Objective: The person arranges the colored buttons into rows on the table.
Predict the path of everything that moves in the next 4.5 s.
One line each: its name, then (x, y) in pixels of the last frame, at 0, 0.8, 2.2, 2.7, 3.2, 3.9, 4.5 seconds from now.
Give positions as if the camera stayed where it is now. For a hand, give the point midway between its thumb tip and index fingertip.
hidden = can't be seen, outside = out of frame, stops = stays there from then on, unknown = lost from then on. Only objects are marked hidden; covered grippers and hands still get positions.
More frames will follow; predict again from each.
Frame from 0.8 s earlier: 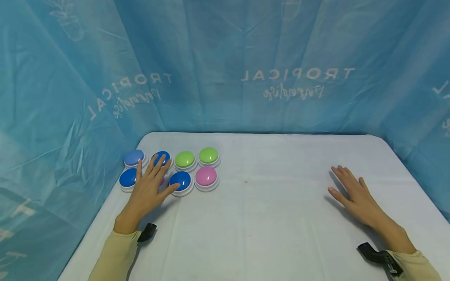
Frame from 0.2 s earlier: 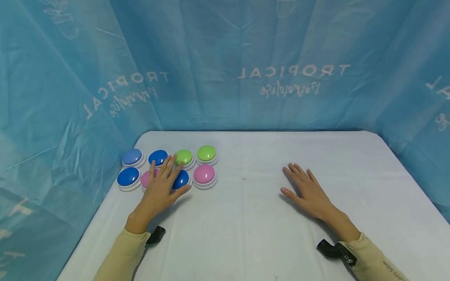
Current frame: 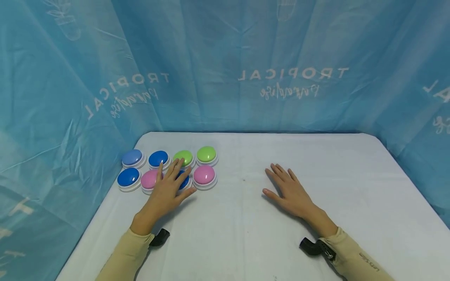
pink button with white base: (205, 176) (205, 176) (260, 177) (295, 169) (322, 163) (336, 159) (336, 159)
left hand: (194, 180) (202, 185) (256, 194) (291, 184) (318, 177) (329, 175) (304, 190)
right hand: (266, 181) (220, 186) (264, 180) (298, 172) (325, 166) (338, 165) (317, 185)

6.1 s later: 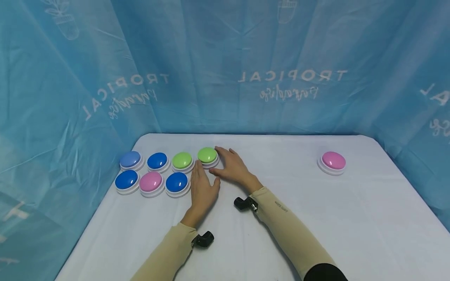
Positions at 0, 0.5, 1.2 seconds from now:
green button with white base: (207, 156) (218, 162) (255, 170)
left hand: (209, 168) (218, 176) (251, 188)
right hand: (214, 159) (224, 167) (260, 174)

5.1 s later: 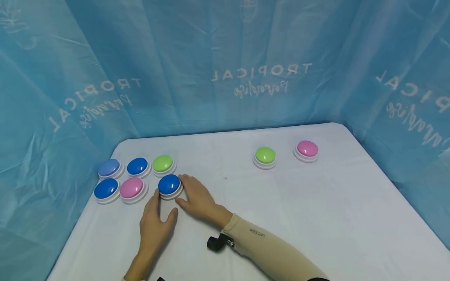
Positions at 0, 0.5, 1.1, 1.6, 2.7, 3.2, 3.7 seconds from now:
dark blue button with white base: (169, 186) (208, 177) (221, 161) stops
left hand: (167, 200) (207, 196) (219, 176) (219, 172) (182, 192) (161, 179) (165, 175)
right hand: (179, 187) (216, 180) (228, 164) (230, 161) (197, 184) (175, 168) (177, 166)

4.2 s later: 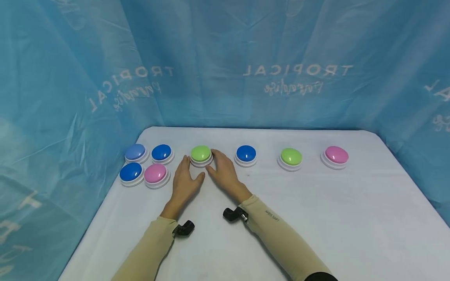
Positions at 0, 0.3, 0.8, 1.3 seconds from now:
left hand: (195, 165) (197, 163) (197, 173) (183, 191)
right hand: (209, 158) (211, 157) (214, 171) (195, 190)

